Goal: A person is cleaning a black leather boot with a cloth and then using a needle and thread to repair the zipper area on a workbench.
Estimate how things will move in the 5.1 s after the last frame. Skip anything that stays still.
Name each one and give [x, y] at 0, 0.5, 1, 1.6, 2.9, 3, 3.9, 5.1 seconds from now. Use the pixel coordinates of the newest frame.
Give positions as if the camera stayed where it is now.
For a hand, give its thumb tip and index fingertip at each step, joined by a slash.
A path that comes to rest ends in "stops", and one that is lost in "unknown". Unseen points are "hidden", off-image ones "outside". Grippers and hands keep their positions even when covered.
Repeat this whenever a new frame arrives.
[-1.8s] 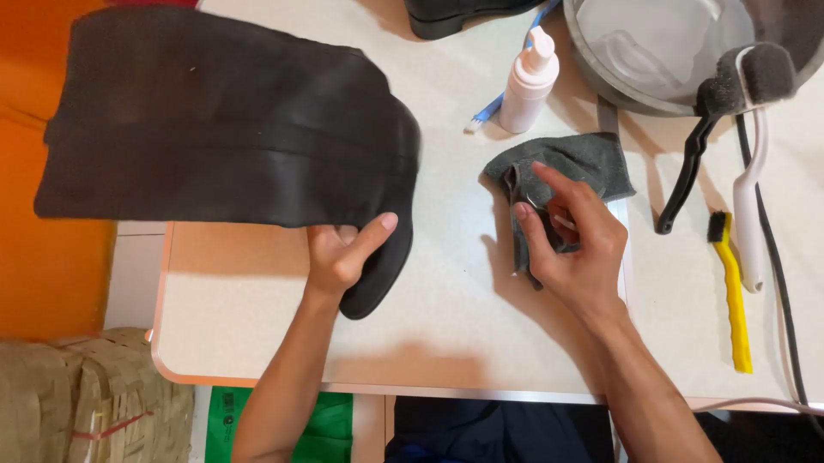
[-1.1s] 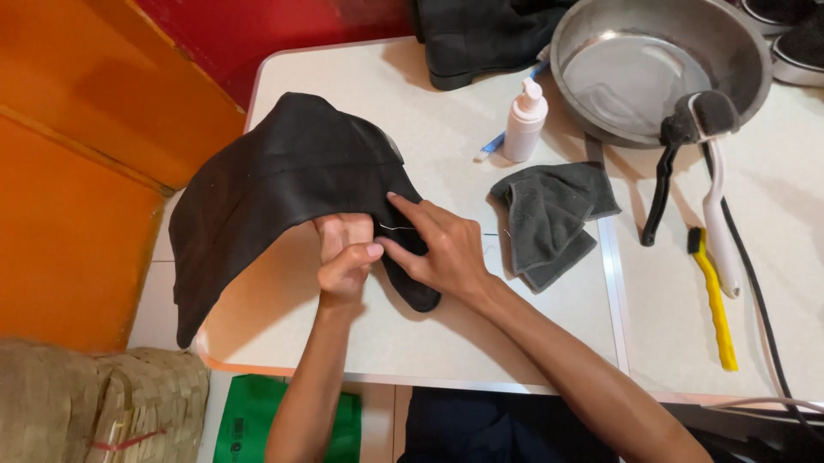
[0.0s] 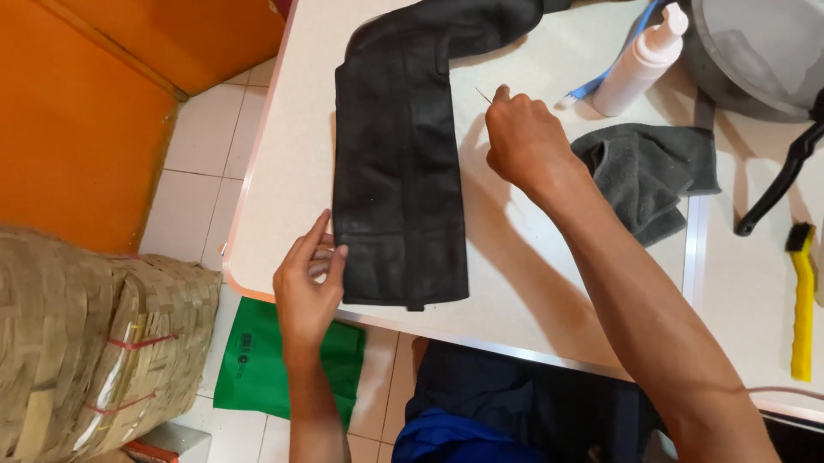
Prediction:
tall black leather boot: [397, 116] [397, 116] [418, 136] [407, 131] [407, 138] [408, 138] [412, 133] [430, 156]
gray cleaning cloth: [648, 174] [643, 176] [485, 256] [492, 255] [460, 238] [458, 240] [509, 303] [521, 221]
thin metal hook pick: [487, 98] [527, 116] stops
left hand: [340, 249]/[327, 213] [400, 219]/[400, 189] [465, 213]/[483, 189] [460, 207]/[479, 188] [436, 187]/[455, 166] [436, 188]/[455, 167] [439, 198]/[456, 178] [421, 257]/[427, 211]
right hand: [525, 141]/[510, 130] [594, 214]/[603, 188] [426, 298]/[419, 269] [460, 279]/[449, 241] [406, 275]/[390, 268] [411, 291]/[394, 286] [496, 320]/[479, 305] [472, 229]/[465, 214]

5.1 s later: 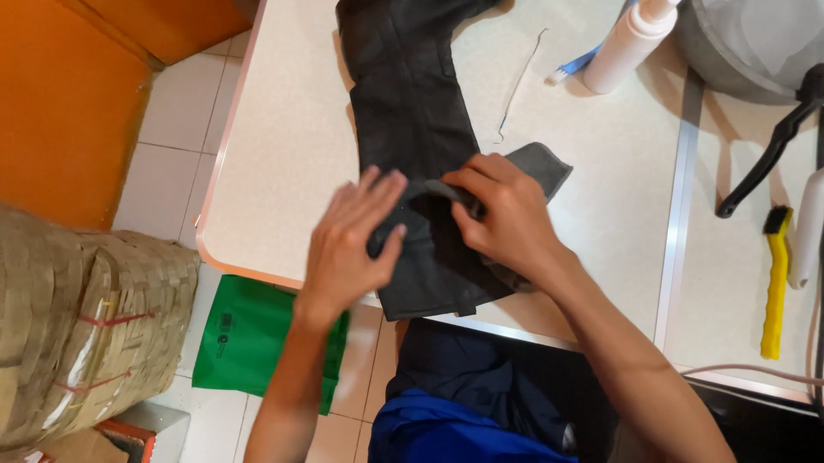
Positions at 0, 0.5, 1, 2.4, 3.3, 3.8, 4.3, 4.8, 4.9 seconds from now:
gray cleaning cloth: [505, 195] [473, 186] [466, 190] [452, 199] [448, 208] [463, 191] [470, 182] [490, 200] [495, 204]
left hand: [401, 229]/[407, 181] [367, 186]/[389, 158] [381, 174]/[377, 176] [368, 178]/[374, 192] [365, 179]/[378, 193] [371, 180]/[383, 194] [396, 185]/[376, 195] stops
right hand: [454, 202]/[448, 186] [418, 230]/[412, 239] [406, 208]/[391, 196] [389, 240]/[377, 227] [422, 186]/[424, 165] [417, 225]/[409, 209] [464, 187]/[461, 169] [451, 253]/[432, 246] [436, 255]/[418, 251]

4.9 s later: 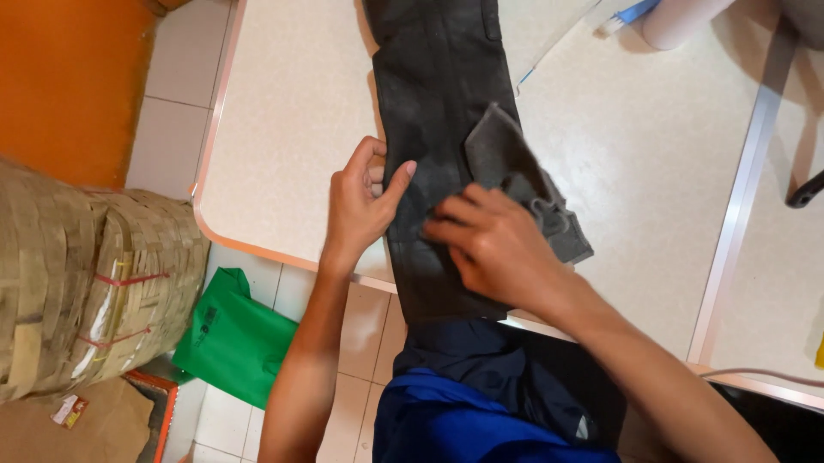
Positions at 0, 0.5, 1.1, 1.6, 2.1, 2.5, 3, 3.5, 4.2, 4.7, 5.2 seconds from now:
tall black leather boot: [445, 90] [443, 93] [446, 90] [447, 88] [448, 99] [456, 102] [454, 101] [453, 99] [457, 102] [459, 96] [470, 110]
gray cleaning cloth: [521, 186] [510, 203] [529, 187] [555, 179] [603, 189] [602, 209] [590, 264] [595, 261] [622, 263] [621, 266] outside
left hand: [406, 164]/[391, 165] [406, 165]/[393, 165] [409, 168]/[393, 167] [411, 168]/[396, 169] [463, 205]/[480, 175] [481, 181]/[485, 174] [538, 94]/[520, 82] [538, 94]/[524, 78] [549, 96]/[534, 86] [549, 98]/[533, 96] [739, 134]/[787, 131]
right hand: [450, 241]/[430, 236] [449, 248]/[432, 250] [474, 247]/[451, 244] [509, 235]/[488, 236] [537, 228]/[512, 217] [538, 242]/[511, 225] [524, 313]/[501, 308] [518, 303]/[500, 299] [553, 300]/[533, 296] [566, 309]/[545, 296] outside

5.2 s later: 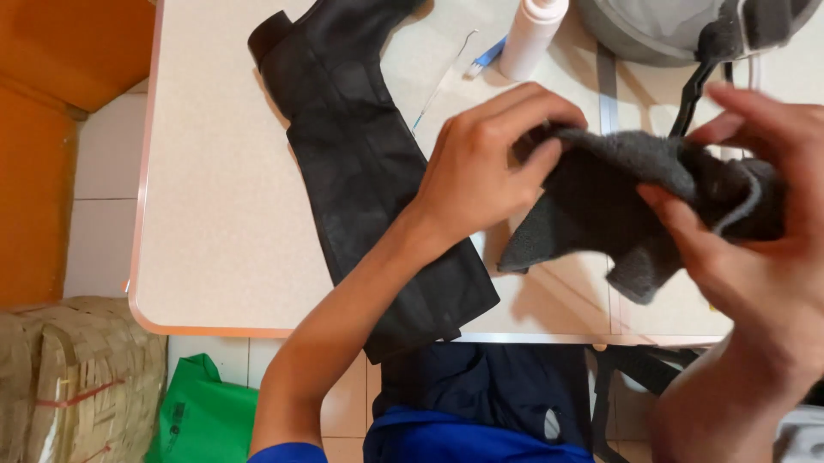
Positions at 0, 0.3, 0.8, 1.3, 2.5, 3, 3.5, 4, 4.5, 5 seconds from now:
tall black leather boot: [358, 157] [358, 157] [358, 157] [354, 157] [351, 156] [349, 155] [351, 155] [355, 155] [355, 159] [376, 141]
gray cleaning cloth: [631, 193] [724, 134] [623, 280] [527, 247] [516, 286] [502, 281] [503, 270] [533, 284] [538, 283] [593, 240]
left hand: [551, 140]/[576, 132] [587, 99]/[589, 78] [570, 233]/[641, 260] [461, 211]/[460, 162] [467, 212]/[458, 160] [467, 214]/[457, 163] [468, 213]/[457, 163] [468, 211]/[458, 161] [467, 209]/[458, 161] [497, 156]/[497, 134]
right hand: [651, 177]/[722, 89] [780, 161]/[812, 156] [631, 257]/[643, 216] [452, 245]/[445, 241] [462, 318]/[436, 316] [438, 318]/[432, 328] [449, 306]/[439, 319] [484, 319]/[458, 320] [488, 322]/[465, 324] [562, 247]/[553, 227]

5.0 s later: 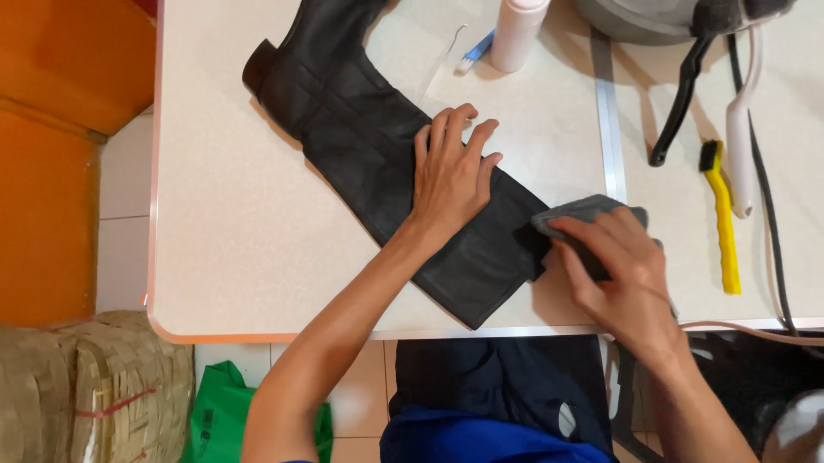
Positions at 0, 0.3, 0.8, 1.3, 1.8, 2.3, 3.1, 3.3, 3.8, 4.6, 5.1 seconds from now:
gray cleaning cloth: [595, 231] [603, 266] [612, 271] [594, 283] [580, 270] [569, 262] [571, 265] [564, 263] [560, 268] [557, 279] [513, 288]
left hand: [495, 151]/[494, 129] [540, 204]/[525, 139] [548, 235]/[533, 153] [547, 234]/[530, 154] [546, 236]/[525, 153] [518, 205]/[492, 123] [515, 197]/[489, 123] stops
right hand: [564, 240]/[553, 220] [526, 267]/[523, 252] [538, 271]/[537, 258] [542, 288]/[535, 278] [535, 274]/[529, 262] [485, 239]/[479, 235] [510, 254]/[493, 248] [493, 239]/[475, 228] [489, 235]/[472, 229] [538, 289]/[519, 275] [444, 297]/[435, 297]

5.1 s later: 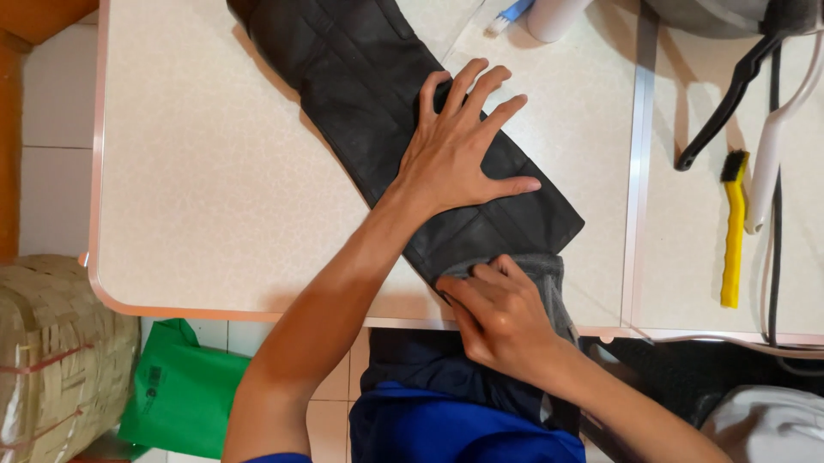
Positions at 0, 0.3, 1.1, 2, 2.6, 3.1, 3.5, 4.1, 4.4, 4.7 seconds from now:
tall black leather boot: [384, 100] [383, 103] [382, 103] [383, 106] [382, 108] [382, 109] [380, 108] [391, 106] stops
gray cleaning cloth: [530, 286] [521, 273] [595, 289] [597, 240] [547, 258] [550, 252] [550, 252] [638, 313] [644, 292] [617, 289]
left hand: [541, 184]/[521, 102] [540, 183]/[520, 103] [540, 182]/[518, 108] [514, 138]/[514, 104] [518, 138]/[515, 100] [516, 141]/[513, 103] [514, 139]/[512, 101] [535, 147]/[543, 120] [537, 295]/[529, 214] [510, 263]/[525, 223]
right hand: [453, 288]/[442, 287] [440, 267]/[426, 263] [543, 289]/[536, 277] [513, 197]/[507, 193] [449, 271]/[450, 268] [467, 228]/[463, 228] [474, 226]/[469, 228] [631, 259]/[628, 251] [632, 247]/[643, 232] [611, 233]/[612, 228]

